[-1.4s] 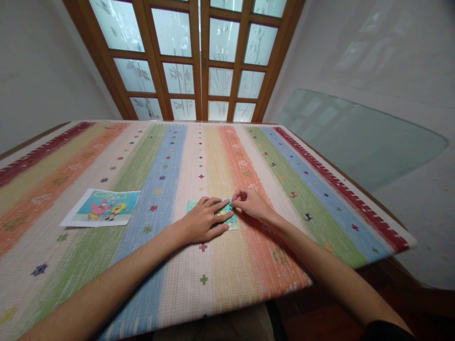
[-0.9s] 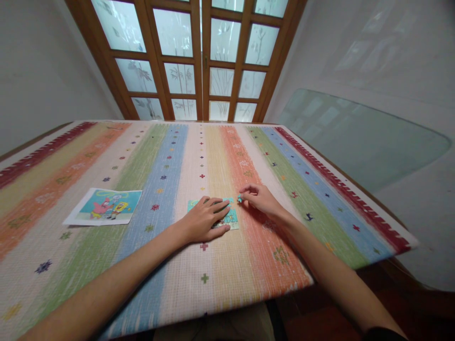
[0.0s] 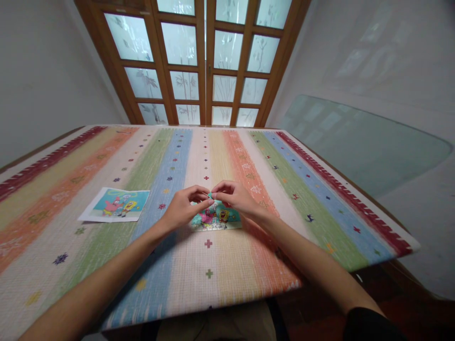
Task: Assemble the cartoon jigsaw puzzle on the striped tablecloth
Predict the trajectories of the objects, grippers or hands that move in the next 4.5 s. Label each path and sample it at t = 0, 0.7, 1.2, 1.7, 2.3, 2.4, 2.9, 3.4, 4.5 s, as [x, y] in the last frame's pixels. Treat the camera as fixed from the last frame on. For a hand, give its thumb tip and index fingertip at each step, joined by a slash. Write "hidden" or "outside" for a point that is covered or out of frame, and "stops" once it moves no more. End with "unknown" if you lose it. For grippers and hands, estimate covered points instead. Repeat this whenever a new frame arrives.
turquoise jigsaw piece: [210, 195] [179, 209] hidden hidden hidden hidden hidden hidden hidden
left hand: [214, 203]/[211, 197] [178, 205]/[183, 206] [194, 215]/[190, 222] [192, 219]/[191, 227] [193, 223]/[191, 228] [195, 222]/[191, 226] [186, 215]/[192, 213] [194, 212]/[194, 210] [196, 213]/[187, 222]
right hand: [210, 197]/[213, 196] [207, 208]/[207, 210] [198, 218]/[197, 214] [193, 220]/[195, 212] [192, 221]/[196, 214] [192, 221]/[196, 214] [192, 221]/[195, 214] [192, 221]/[194, 212] [196, 217]/[196, 215]

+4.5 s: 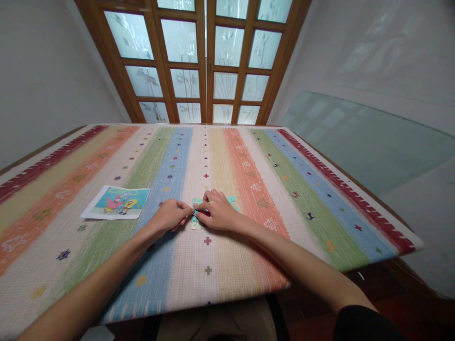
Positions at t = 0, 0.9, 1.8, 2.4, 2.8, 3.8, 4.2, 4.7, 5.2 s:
turquoise jigsaw piece: [195, 211] [195, 211] [193, 207] [192, 200] [207, 199] [241, 197] [242, 198] [238, 202] [237, 203]
left hand: [195, 211]/[186, 220] [197, 212]/[189, 221] [195, 207]/[189, 214] [196, 200]/[190, 206] [211, 204]/[202, 209] [201, 215]/[205, 214] stops
right hand: [196, 214]/[195, 213] [198, 212]/[194, 211] [197, 212]/[196, 207] [201, 211]/[199, 212] [208, 202]/[204, 199] [240, 195]/[241, 196] [241, 198]/[244, 196] [238, 202]/[239, 202] [236, 203]/[237, 204]

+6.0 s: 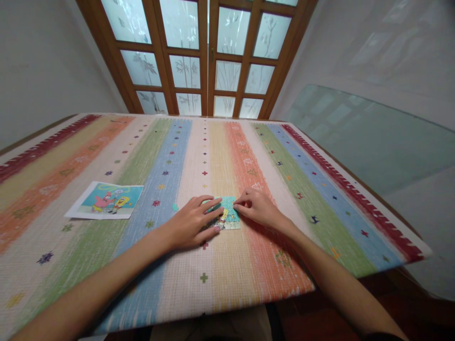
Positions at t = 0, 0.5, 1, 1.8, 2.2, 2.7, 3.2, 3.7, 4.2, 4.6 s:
turquoise jigsaw piece: [235, 207] [234, 207] [235, 206] [234, 205] [233, 203] [232, 202] [232, 200] [230, 200] [228, 200] [226, 202]
left hand: [219, 229]/[227, 214] [227, 231]/[232, 215] [227, 232]/[232, 215] [227, 232]/[233, 214] [227, 232]/[233, 214] [227, 232]/[233, 216] [227, 232]/[234, 214] [228, 209]/[234, 197] [229, 208]/[231, 201] [226, 206]/[229, 193]
right hand: [235, 206]/[234, 210] [235, 208]/[232, 210] [233, 208]/[234, 209] [234, 206]/[234, 207] [236, 206]/[233, 207] [234, 205]/[233, 206] [235, 200]/[234, 203] [229, 204]/[232, 204] [228, 201]/[231, 206] [226, 204]/[227, 206]

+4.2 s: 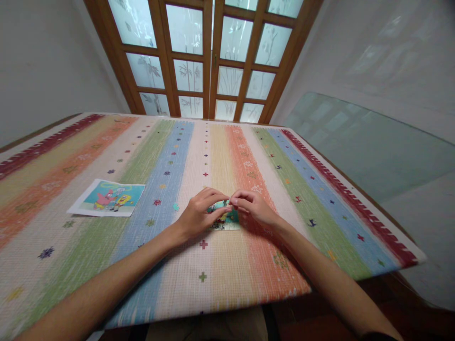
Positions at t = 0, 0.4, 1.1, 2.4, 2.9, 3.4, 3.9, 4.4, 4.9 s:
turquoise jigsaw piece: [229, 201] [226, 203] [234, 203] [233, 206] [240, 203] stops
left hand: [230, 209]/[232, 202] [226, 207]/[230, 194] [217, 205]/[220, 186] [226, 233]/[232, 213] [230, 233]/[233, 215] [219, 224]/[224, 203] [179, 214]/[176, 206] [175, 209]/[174, 208] [176, 210]/[176, 208]
right hand: [229, 201]/[231, 206] [226, 205]/[227, 207] [234, 201]/[234, 205] [234, 208]/[233, 211] [244, 204]/[242, 203] [244, 206]/[243, 205] stops

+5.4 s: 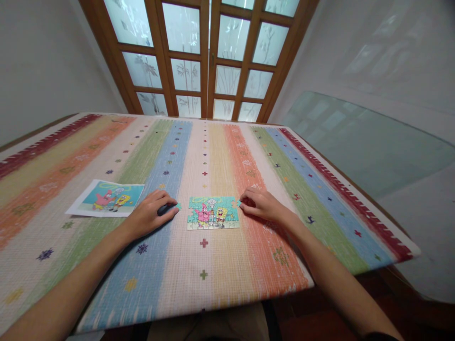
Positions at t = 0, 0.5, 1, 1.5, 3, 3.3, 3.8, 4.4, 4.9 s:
turquoise jigsaw piece: [178, 206] [178, 206] [178, 206] [178, 206] [179, 206] [181, 207] [188, 209] stops
left hand: [177, 209]/[176, 207] [177, 210]/[176, 208] [177, 210]/[176, 207] [177, 210]/[176, 208] [177, 209]/[177, 207] [180, 210]/[179, 208] [186, 211]/[185, 210] [188, 210]/[190, 208] [190, 211]/[192, 212]
right hand: [242, 205]/[242, 206] [242, 206]/[241, 204] [237, 201]/[240, 202] [236, 203]/[237, 201] [235, 201]/[232, 204] [229, 205]/[229, 207] stops

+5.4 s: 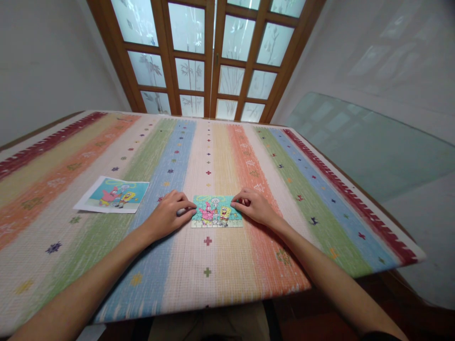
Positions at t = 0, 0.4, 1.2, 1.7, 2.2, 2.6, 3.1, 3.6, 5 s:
left hand: [195, 211]/[196, 211] [192, 207]/[196, 205] [191, 219]/[199, 215] [193, 219]/[201, 215] [197, 223]/[207, 214] [197, 225]/[203, 196] [195, 222]/[197, 186] stops
right hand: [233, 204]/[232, 205] [236, 204]/[233, 206] [237, 215]/[231, 212] [237, 216]/[231, 209] [230, 220]/[221, 207] [235, 230]/[228, 194] [239, 224]/[233, 185] [239, 223]/[233, 185] [240, 224]/[234, 192]

